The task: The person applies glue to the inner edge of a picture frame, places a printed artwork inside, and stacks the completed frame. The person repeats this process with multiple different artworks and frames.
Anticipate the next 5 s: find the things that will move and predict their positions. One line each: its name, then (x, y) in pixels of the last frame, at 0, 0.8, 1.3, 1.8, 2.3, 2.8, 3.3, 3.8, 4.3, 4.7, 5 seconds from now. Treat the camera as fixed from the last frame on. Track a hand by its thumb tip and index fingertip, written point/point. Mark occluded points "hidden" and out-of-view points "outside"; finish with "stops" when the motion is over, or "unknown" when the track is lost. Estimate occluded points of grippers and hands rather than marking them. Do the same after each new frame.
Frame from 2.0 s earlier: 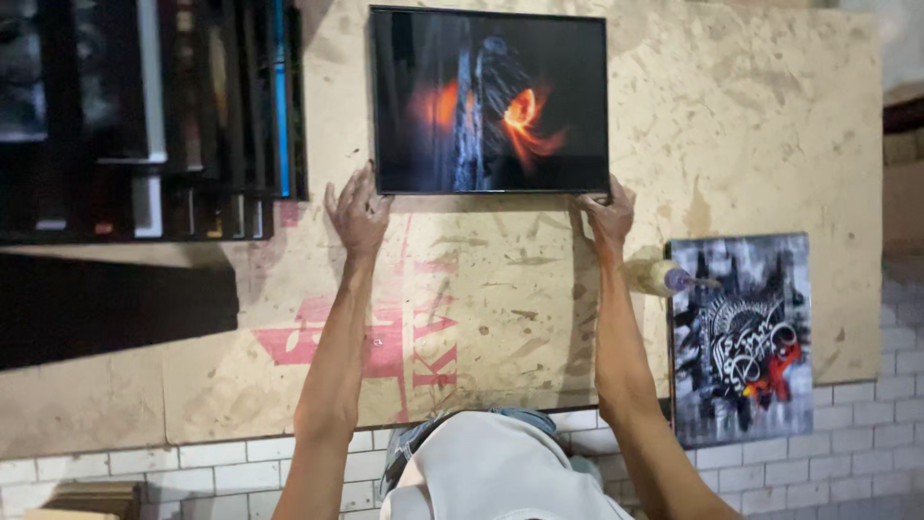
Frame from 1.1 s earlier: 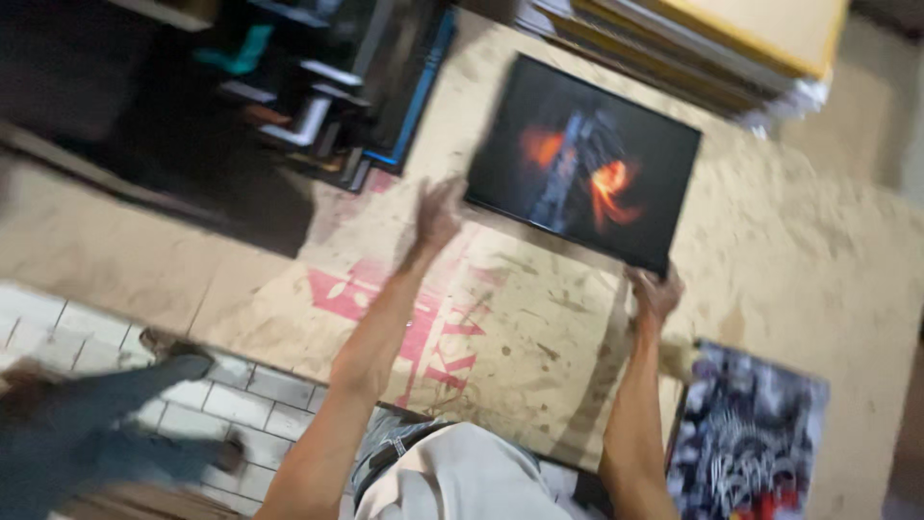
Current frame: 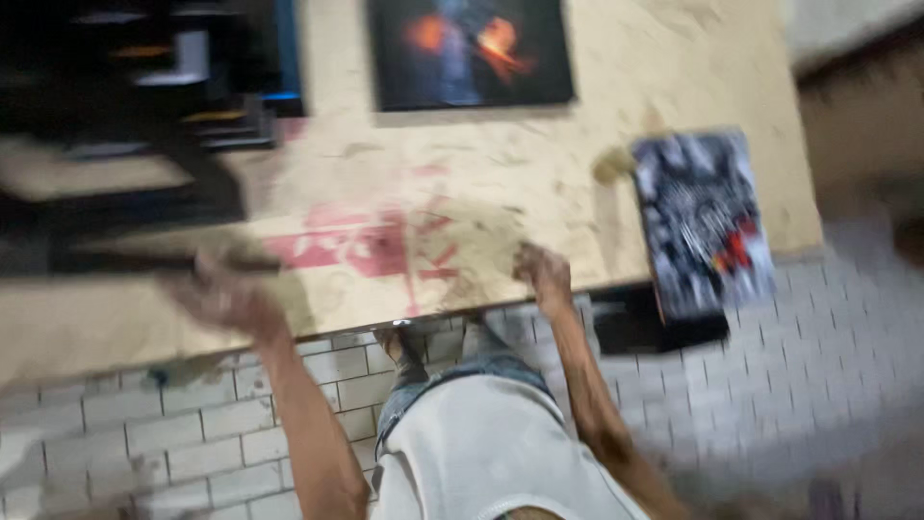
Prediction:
empty black picture frame: (115, 209) (438, 251) (453, 201) (451, 200) (454, 208) stops
yellow glue bottle with purple nozzle: (615, 165) (615, 157) (771, 142) (470, 210) (426, 242) (437, 243) (422, 175) (407, 113) (481, 138) (589, 130) (556, 142)
left hand: (216, 257)/(172, 253) (468, 331)/(490, 305) (442, 287)/(417, 270) (375, 287)/(363, 269) (410, 286)/(366, 275) (410, 287)/(368, 274) (411, 290)/(371, 277) (413, 295)/(374, 277) (408, 291)/(367, 275) (410, 303)/(369, 277) (414, 305)/(370, 278)
right hand: (537, 251)/(523, 243) (625, 155)/(591, 153) (733, 171)/(764, 125) (476, 229)/(473, 184) (437, 255)/(434, 220) (452, 255)/(449, 241) (434, 188)/(434, 176) (411, 127)/(417, 110) (472, 153)/(488, 127) (573, 139)/(594, 121) (554, 151)/(563, 125)

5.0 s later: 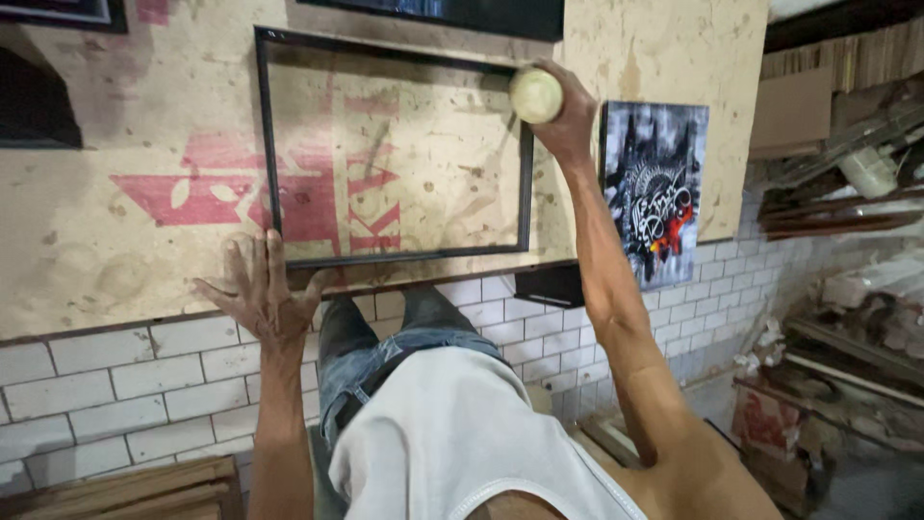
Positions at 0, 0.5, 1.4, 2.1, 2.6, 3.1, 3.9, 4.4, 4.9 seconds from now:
yellow glue bottle with purple nozzle: (536, 95) (520, 260) (299, 213) (544, 226) (531, 171) (516, 121) (579, 159) (593, 163) (593, 163)
gray and red calligraphy print: (654, 198) (654, 198) (654, 198) (654, 198) (654, 198) (654, 198) (654, 198) (654, 198) (620, 202)
small blue-gray hand tool: hidden hidden hidden hidden hidden hidden hidden (620, 265) (659, 289)
left hand: (334, 270)/(274, 234) (333, 272)/(274, 236) (335, 263)/(283, 228) (330, 279)/(269, 235) (333, 275)/(268, 242) (337, 272)/(272, 239) (295, 265)/(225, 238) (474, 264)/(470, 253) (554, 301)/(574, 283)
right hand: (526, 99)/(544, 67) (510, 265)/(519, 230) (311, 242)/(315, 191) (531, 239)/(534, 216) (526, 187)/(523, 156) (500, 129)/(504, 91) (580, 150)/(551, 132) (625, 261)/(620, 251) (660, 285)/(666, 278)

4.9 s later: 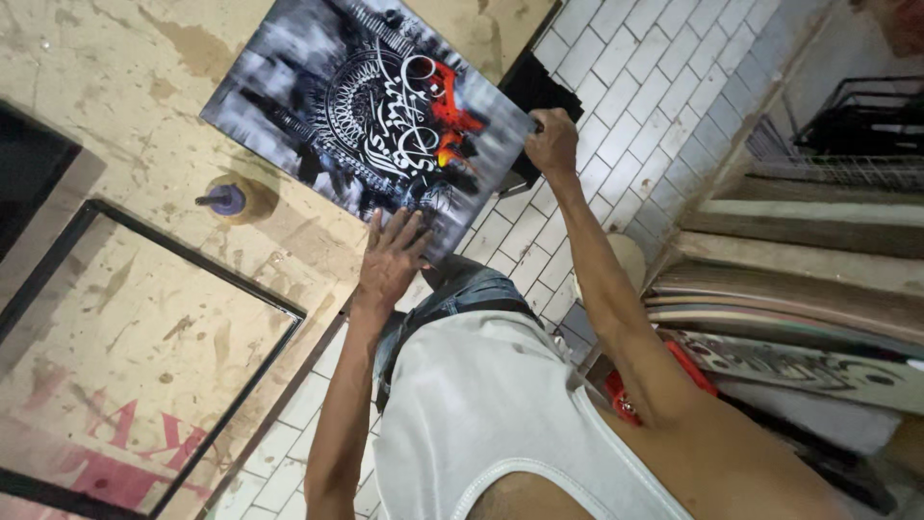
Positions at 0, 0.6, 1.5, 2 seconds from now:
gray and red calligraphy print: (370, 123) (370, 114) (378, 102) (375, 109)
small blue-gray hand tool: (533, 127) (533, 114) (208, 94) (202, 45)
left hand: (429, 265)/(430, 231) (427, 259)/(431, 229) (421, 197)/(373, 136) (423, 194)/(371, 133)
right hand: (530, 123)/(529, 107) (530, 114)/(531, 108) (199, 106)/(192, 89) (177, 46)/(178, 32)

